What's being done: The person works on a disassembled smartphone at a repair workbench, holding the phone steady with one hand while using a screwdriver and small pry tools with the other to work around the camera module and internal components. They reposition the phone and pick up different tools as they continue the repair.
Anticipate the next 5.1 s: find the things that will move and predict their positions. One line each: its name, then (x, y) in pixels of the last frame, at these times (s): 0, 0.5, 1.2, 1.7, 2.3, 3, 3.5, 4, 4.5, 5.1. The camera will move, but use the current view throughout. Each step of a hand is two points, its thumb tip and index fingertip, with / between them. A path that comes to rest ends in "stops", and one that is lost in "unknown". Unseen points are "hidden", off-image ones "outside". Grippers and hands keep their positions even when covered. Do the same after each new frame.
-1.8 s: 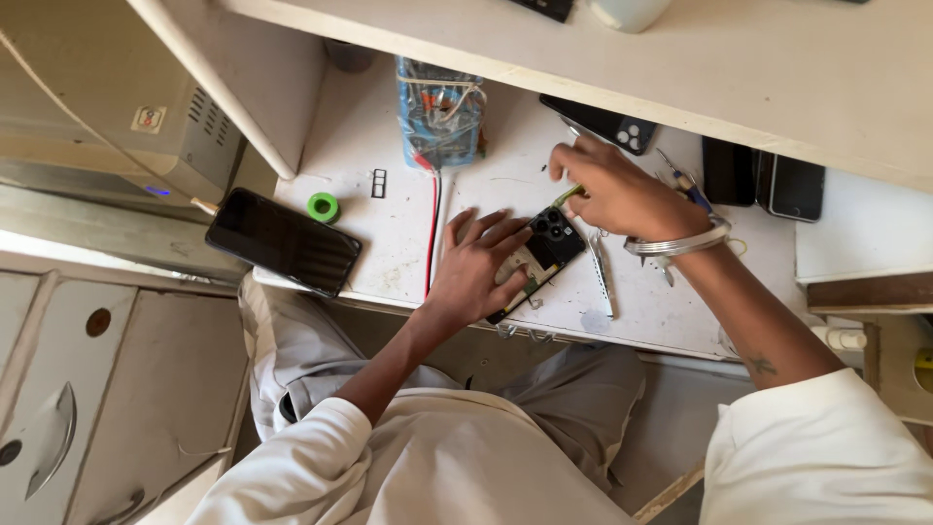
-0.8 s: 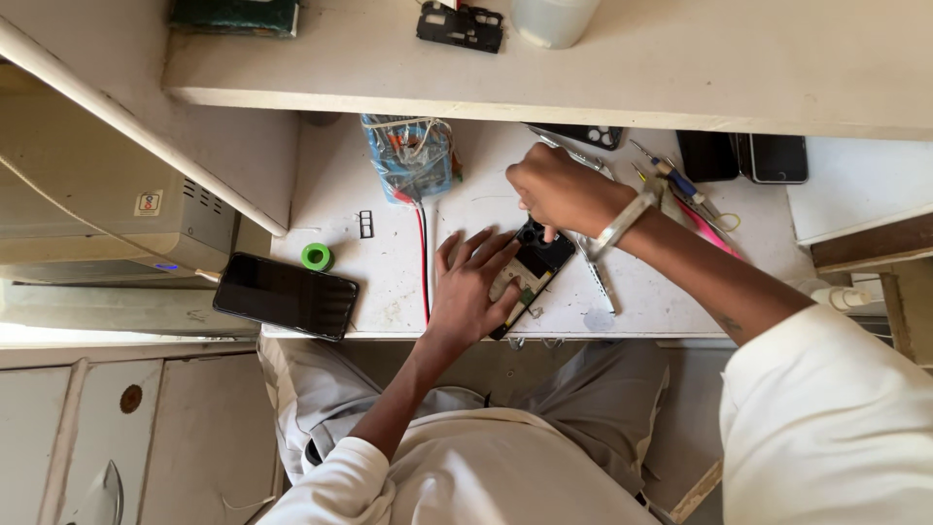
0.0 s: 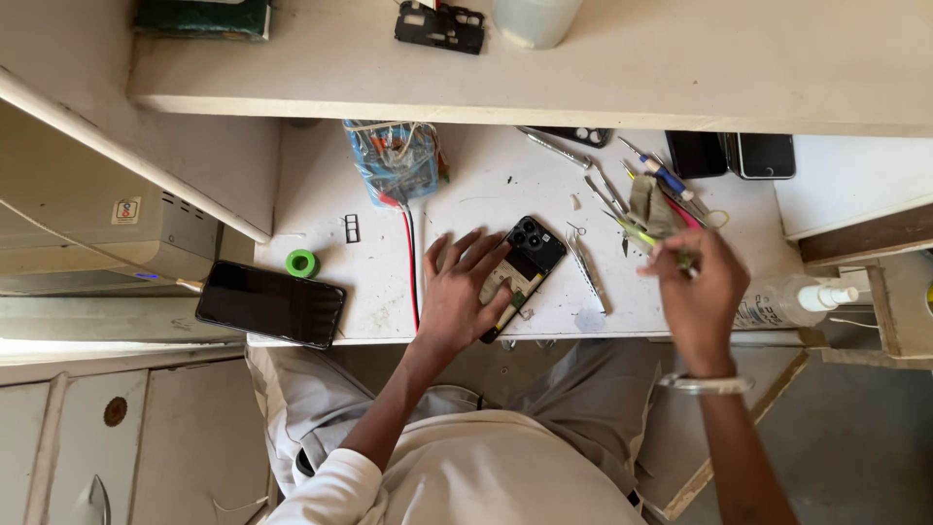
yellow-green screwdriver: (639, 235) (622, 250) hidden hidden (622, 265) stops
metal tweezers: (586, 273) (586, 273) (584, 253) (581, 237) (580, 232) (588, 274) (580, 292) (582, 291) (580, 289) (575, 286)
left hand: (506, 287)/(506, 243) (504, 287)/(501, 244) (506, 288)/(504, 245) (508, 287)/(505, 247) (506, 289)/(504, 248) (497, 285)/(494, 258) (521, 329)/(517, 293) (527, 313)/(522, 251) (532, 309)/(526, 253) (529, 307)/(519, 263)
right hand: (659, 244)/(664, 241) (616, 272)/(623, 263) (583, 259)/(582, 246) (585, 243)/(577, 234) (579, 238)/(573, 231) (592, 281)/(588, 270) (582, 296)/(580, 288) (583, 295)/(581, 287) (581, 291)/(581, 284) (576, 287)/(575, 280)

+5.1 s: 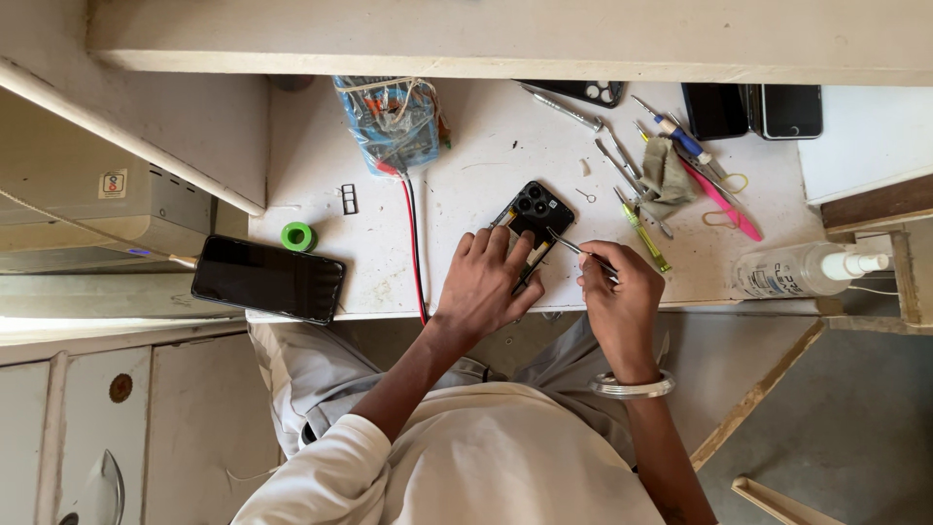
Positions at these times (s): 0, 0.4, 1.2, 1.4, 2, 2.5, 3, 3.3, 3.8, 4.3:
metal tweezers: (583, 254) (578, 252) (587, 211) (588, 213) (593, 189) (584, 187) (583, 185) (584, 183) (585, 180) (579, 171)
right hand: (583, 255)/(583, 248) (580, 255)/(578, 246) (589, 214)/(581, 209) (589, 214)/(579, 209) (595, 189)/(589, 188) (583, 186)/(579, 186) (582, 186)/(581, 180) (586, 187)/(582, 180) (593, 184)/(587, 172) (585, 172)/(581, 164)

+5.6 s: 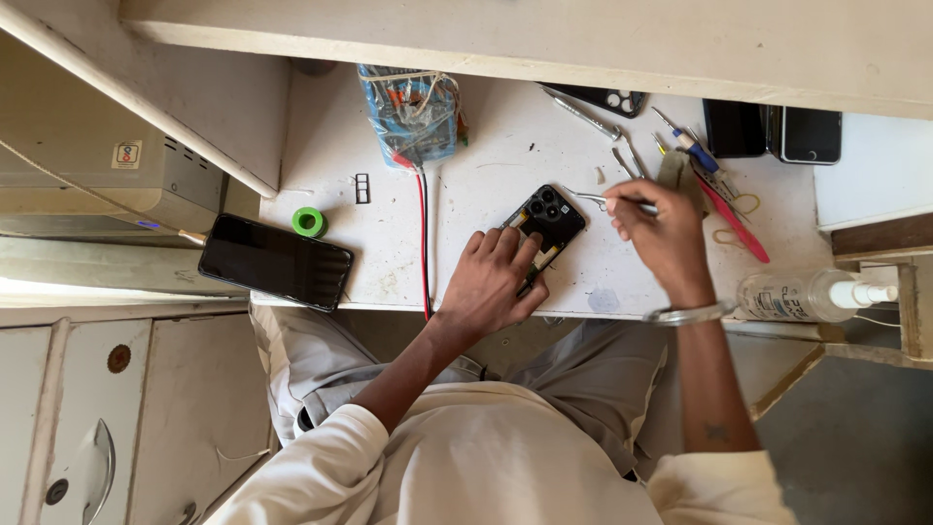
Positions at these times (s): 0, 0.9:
metal tweezers: (609, 200) (589, 209)
left hand: (539, 279)/(529, 239) (540, 224)/(535, 169)

